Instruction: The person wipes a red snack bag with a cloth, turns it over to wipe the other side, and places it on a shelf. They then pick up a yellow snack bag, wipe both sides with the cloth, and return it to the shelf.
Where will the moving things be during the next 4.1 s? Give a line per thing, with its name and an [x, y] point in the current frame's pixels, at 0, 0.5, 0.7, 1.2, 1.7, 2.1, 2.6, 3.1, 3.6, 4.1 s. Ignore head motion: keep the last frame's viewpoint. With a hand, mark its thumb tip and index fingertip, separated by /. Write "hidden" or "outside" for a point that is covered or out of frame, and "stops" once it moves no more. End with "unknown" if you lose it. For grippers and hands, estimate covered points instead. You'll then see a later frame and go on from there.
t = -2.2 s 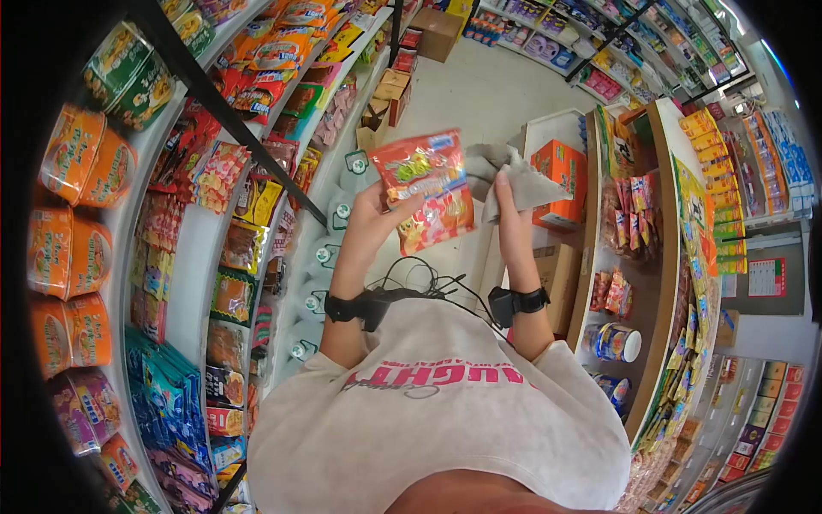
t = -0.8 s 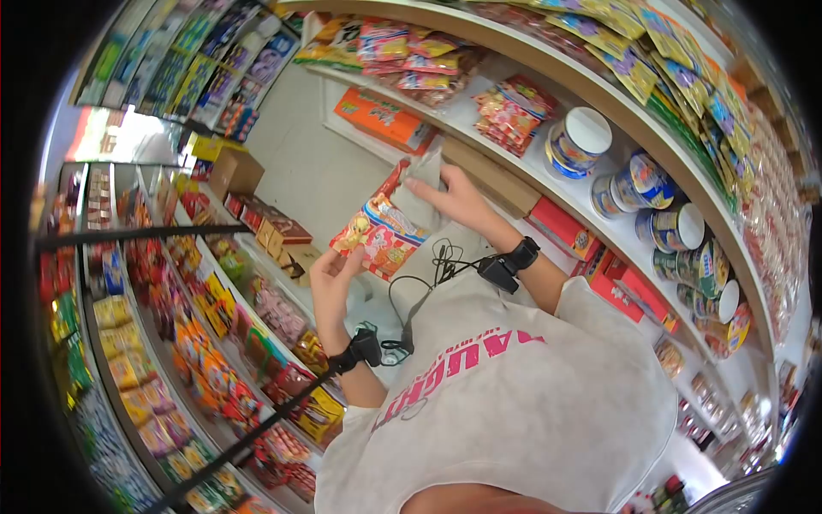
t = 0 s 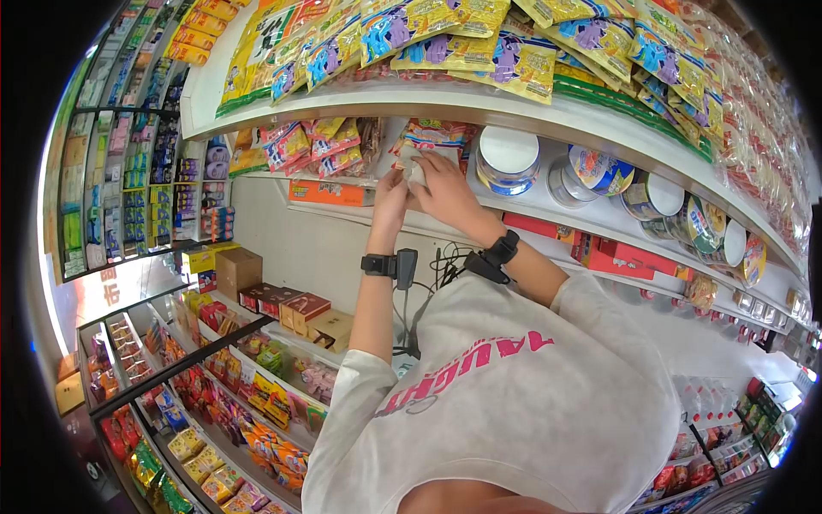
grey cloth: [411, 167] [410, 173] [386, 208] [349, 410] [358, 464] [342, 476] [350, 474] [392, 508] outside outside
left hand: [406, 173]/[409, 163] [352, 247]/[363, 238] [344, 300]/[354, 287] [352, 425]/[349, 414] [360, 482]/[363, 471] [344, 482]/[345, 473] [354, 480]/[350, 477] outside outside outside
right hand: [418, 184]/[419, 158] [408, 174]/[415, 154] [380, 198]/[380, 196] [332, 402]/[345, 400] [332, 449]/[335, 443] [346, 475]/[337, 477] [349, 473]/[340, 471] [391, 506]/[389, 502] outside outside

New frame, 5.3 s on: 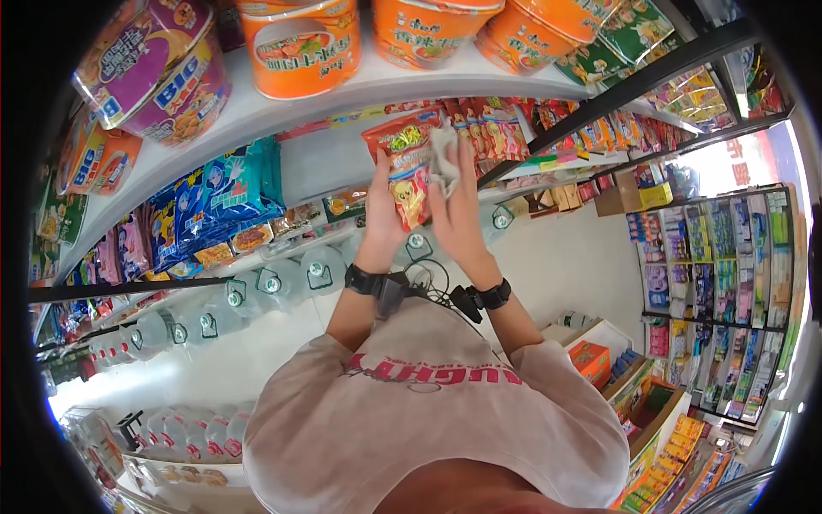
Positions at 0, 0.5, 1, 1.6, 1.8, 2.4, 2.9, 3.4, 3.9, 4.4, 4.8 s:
grey cloth: [443, 157] [484, 172] [491, 161] [424, 192] [465, 150] [481, 175] [568, 225] [601, 335] [627, 387] [627, 413] [610, 426]
red snack bag: [407, 167] [408, 178] [452, 196] [421, 146] [430, 205] [448, 177] [541, 200] [614, 304] [632, 371] [637, 390] [614, 407]
left hand: [377, 150]/[413, 143] [404, 162]/[406, 152] [451, 195]/[455, 178] [388, 160]/[425, 146] [399, 167]/[438, 154] [437, 169]/[444, 146] [529, 196]/[504, 158] [614, 287]/[612, 274] [644, 362]/[644, 354] [649, 374]/[643, 373] [623, 401]/[618, 400]
right hand: [434, 185]/[451, 147] [467, 182]/[470, 176] [506, 151]/[489, 146] [413, 210]/[425, 158] [440, 165]/[457, 126] [480, 170]/[468, 160] [552, 225]/[569, 205] [592, 346]/[614, 325] [627, 388]/[629, 374] [631, 409]/[627, 401] [615, 418]/[613, 415]

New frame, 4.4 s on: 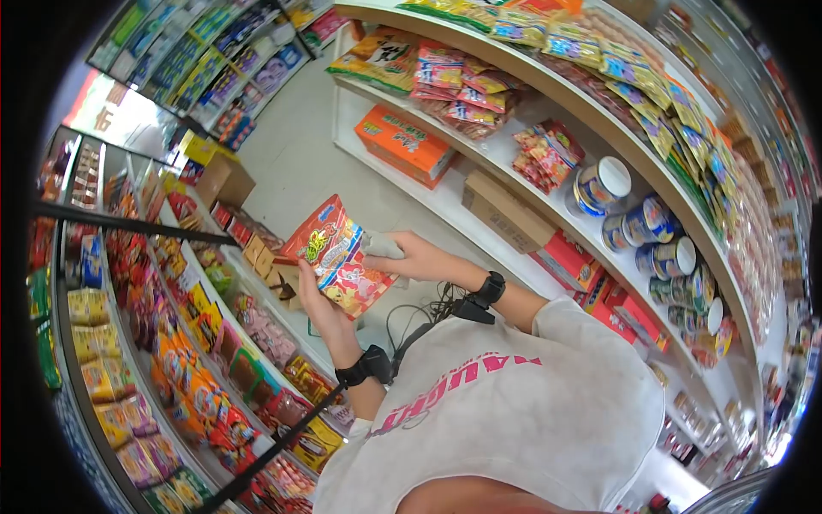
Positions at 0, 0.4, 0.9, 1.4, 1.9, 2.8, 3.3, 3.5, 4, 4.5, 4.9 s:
grey cloth: [380, 244] [424, 212] [492, 193] [598, 163] [557, 154] [547, 157] [537, 166] [548, 165] [545, 165] [547, 162] [543, 155]
red snack bag: [337, 257] [395, 239] [457, 235] [518, 167] [547, 143] [558, 146] [556, 151] [555, 150] [552, 147] [549, 148] [542, 148]
left hand: [302, 260]/[313, 248] [371, 248]/[376, 236] [466, 226]/[465, 216] [524, 167]/[518, 158] [549, 152]/[532, 133] [457, 176]/[457, 176] [377, 236]/[385, 232] [372, 242]/[380, 239] [393, 222]/[396, 217] [429, 218]/[429, 217] [412, 268]/[411, 264]
right hand: [368, 264]/[364, 258] [406, 220]/[405, 216] [485, 206]/[488, 192] [588, 170]/[599, 160] [555, 166]/[566, 151] [545, 164]/[559, 152] [534, 171]/[546, 163] [542, 169]/[557, 163] [543, 170]/[557, 162] [543, 166]/[557, 158] [541, 155]/[546, 146]

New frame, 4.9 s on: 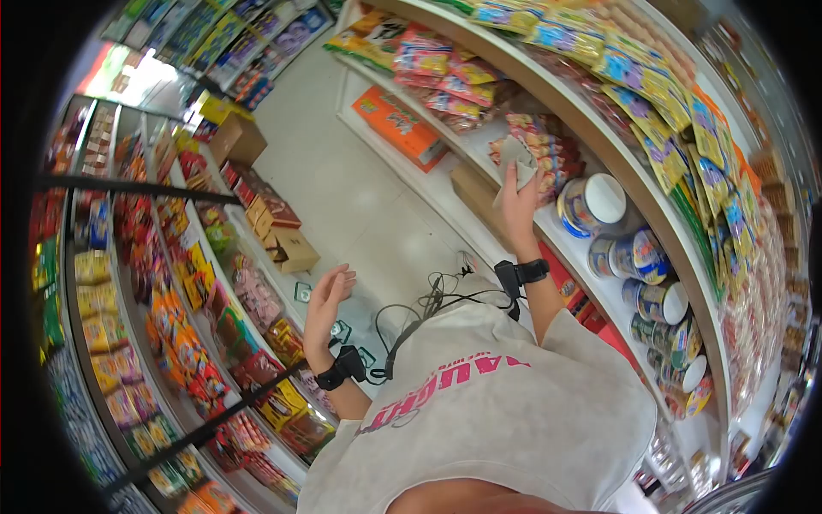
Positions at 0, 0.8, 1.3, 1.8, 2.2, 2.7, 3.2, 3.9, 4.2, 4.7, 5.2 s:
grey cloth: [515, 164] [298, 423] [287, 425] [286, 417] [272, 468] [280, 480] [281, 488] [283, 504] [259, 467] [245, 454] [249, 453]
red snack bag: hidden hidden hidden hidden hidden hidden [297, 505] [268, 505] [266, 485] [271, 469] [262, 471]
left hand: [341, 275]/[348, 268] [301, 439]/[299, 429] [290, 436]/[293, 434] [299, 491]/[298, 483] [292, 492]/[290, 484] [311, 509]/[309, 501] [302, 498]/[295, 496] outside/[270, 501] [268, 501]/[260, 486] [264, 476]/[262, 466] [261, 478]/[256, 473]
right hand: [510, 165]/[522, 153] [292, 426]/[293, 414] [284, 429]/[287, 422] [277, 421]/[279, 412] [274, 472]/[272, 467] [280, 478]/[270, 478] [300, 491]/[296, 505] [298, 505]/[280, 507] [267, 476]/[265, 469] [246, 460]/[249, 456] [240, 458]/[239, 452]

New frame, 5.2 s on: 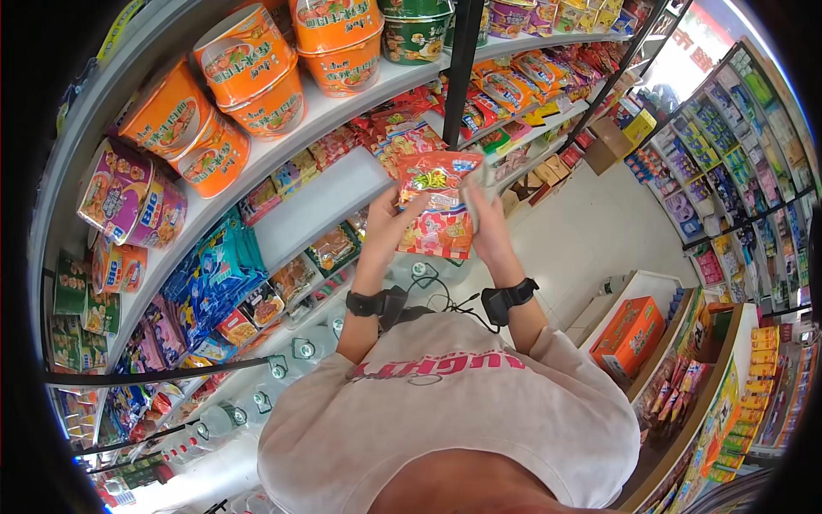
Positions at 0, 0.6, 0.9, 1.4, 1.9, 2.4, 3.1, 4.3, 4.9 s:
grey cloth: [478, 199] [408, 197] [404, 202] [454, 183] [423, 192] [375, 209] [515, 268] [657, 366] [655, 392]
red snack bag: [435, 203] [390, 182] [397, 235] [415, 219] [394, 223] [363, 198] [476, 226] [635, 341] [632, 369]
left hand: [427, 200]/[422, 183] [385, 189]/[405, 180] [380, 192]/[407, 184] [388, 188]/[405, 186] [378, 204]/[379, 190] [340, 205]/[365, 190] [469, 234]/[467, 214] [627, 338]/[633, 325] [639, 354]/[639, 351]
right hand: [476, 181]/[468, 172] [404, 216]/[410, 173] [395, 221]/[389, 186] [439, 194]/[440, 184] [410, 208]/[410, 192] [369, 230]/[371, 189] [509, 268]/[502, 266] [666, 361]/[661, 351] [654, 385]/[653, 379]

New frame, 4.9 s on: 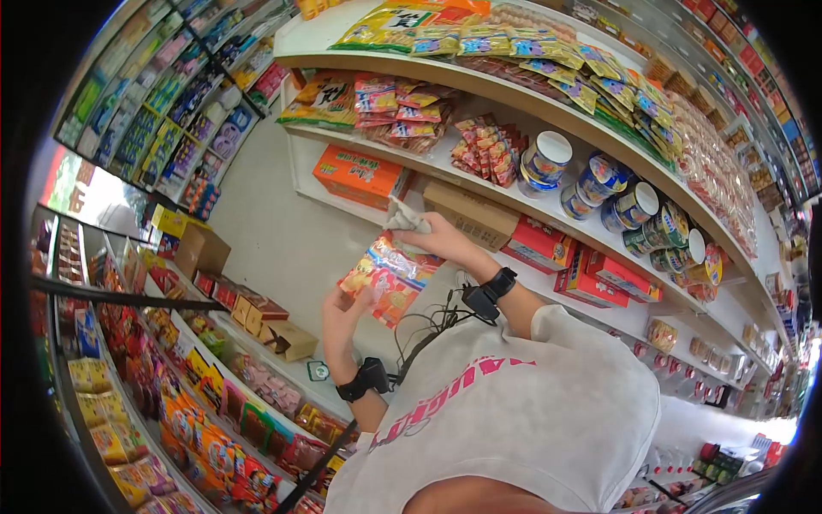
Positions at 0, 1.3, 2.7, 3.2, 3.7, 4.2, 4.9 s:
grey cloth: [406, 220] [491, 134] [339, 294] [360, 265] [368, 396] [414, 508] outside
red snack bag: [390, 276] [480, 129] [474, 160] [474, 160] [474, 160] hidden hidden
left hand: [368, 288]/[365, 277] [466, 157]/[462, 147] [313, 335]/[314, 331] [487, 476]/outside outside outside outside
right hand: [397, 236]/[391, 230] [491, 137]/[493, 132] [334, 281]/[333, 285] [353, 246]/[345, 251] [354, 392]/[346, 391] outside/[396, 507] outside

